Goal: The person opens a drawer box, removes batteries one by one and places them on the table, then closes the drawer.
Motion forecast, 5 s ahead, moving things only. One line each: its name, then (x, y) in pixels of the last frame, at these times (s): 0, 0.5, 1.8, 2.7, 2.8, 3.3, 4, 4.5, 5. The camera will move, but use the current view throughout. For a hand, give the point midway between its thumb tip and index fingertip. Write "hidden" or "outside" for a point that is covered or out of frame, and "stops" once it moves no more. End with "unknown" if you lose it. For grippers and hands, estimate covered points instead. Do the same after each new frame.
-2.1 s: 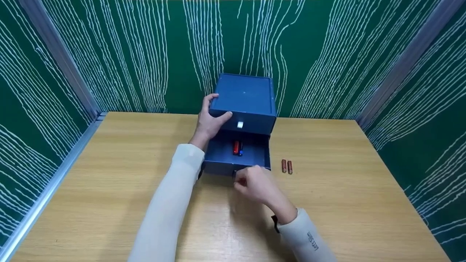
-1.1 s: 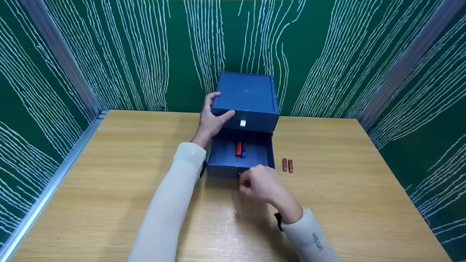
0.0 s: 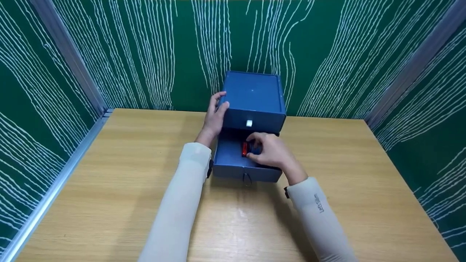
blue and black battery: (249, 148) (249, 148) (249, 149) (249, 149) (248, 149) (247, 149) (254, 148) (259, 147) (263, 146)
right hand: (257, 147) (259, 149) (258, 148) (257, 148) (257, 149) (256, 148) (262, 147) (267, 146) (272, 145)

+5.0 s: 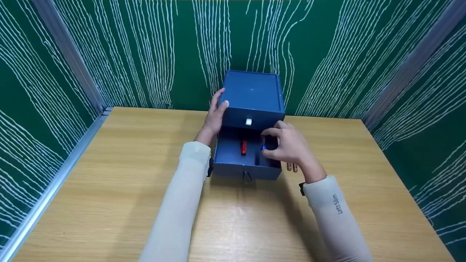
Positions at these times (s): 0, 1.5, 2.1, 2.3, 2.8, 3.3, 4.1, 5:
blue and black battery: (264, 143) (277, 143) (282, 144) (282, 145) (285, 146) (285, 149) (284, 151) (285, 156)
right hand: (272, 143) (286, 142) (290, 143) (291, 143) (293, 145) (293, 148) (293, 151) (293, 156)

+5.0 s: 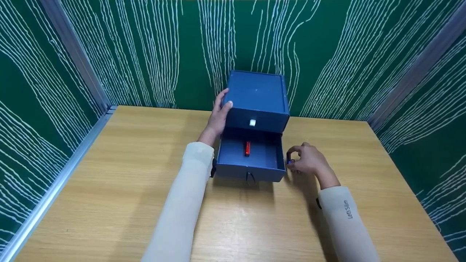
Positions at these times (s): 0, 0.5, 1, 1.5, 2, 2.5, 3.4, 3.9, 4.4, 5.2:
right hand: (297, 158) (297, 161) (297, 162) (297, 164) (297, 163) (297, 163) (300, 157) (301, 154) (301, 150) (299, 143)

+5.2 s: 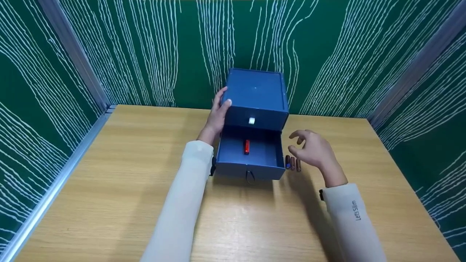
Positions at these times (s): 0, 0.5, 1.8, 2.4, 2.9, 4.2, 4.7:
right hand: (299, 141) (296, 138) (272, 137) (261, 142) (258, 144) (256, 145) unknown

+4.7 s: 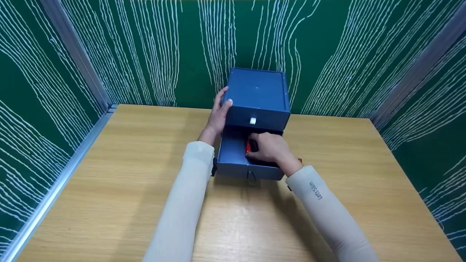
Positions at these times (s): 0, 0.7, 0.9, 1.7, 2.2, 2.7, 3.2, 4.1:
red battery: (248, 146) (249, 146) (249, 146) (250, 146) (251, 143) (256, 141) (259, 139) (275, 138)

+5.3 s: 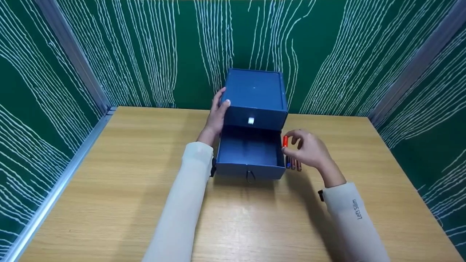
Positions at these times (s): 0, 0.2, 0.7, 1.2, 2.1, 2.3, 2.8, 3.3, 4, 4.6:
red battery: (285, 141) (287, 142) (287, 147) (286, 153) (285, 157) (286, 158) stops
right hand: (293, 141) (294, 141) (294, 147) (293, 153) (292, 157) stops

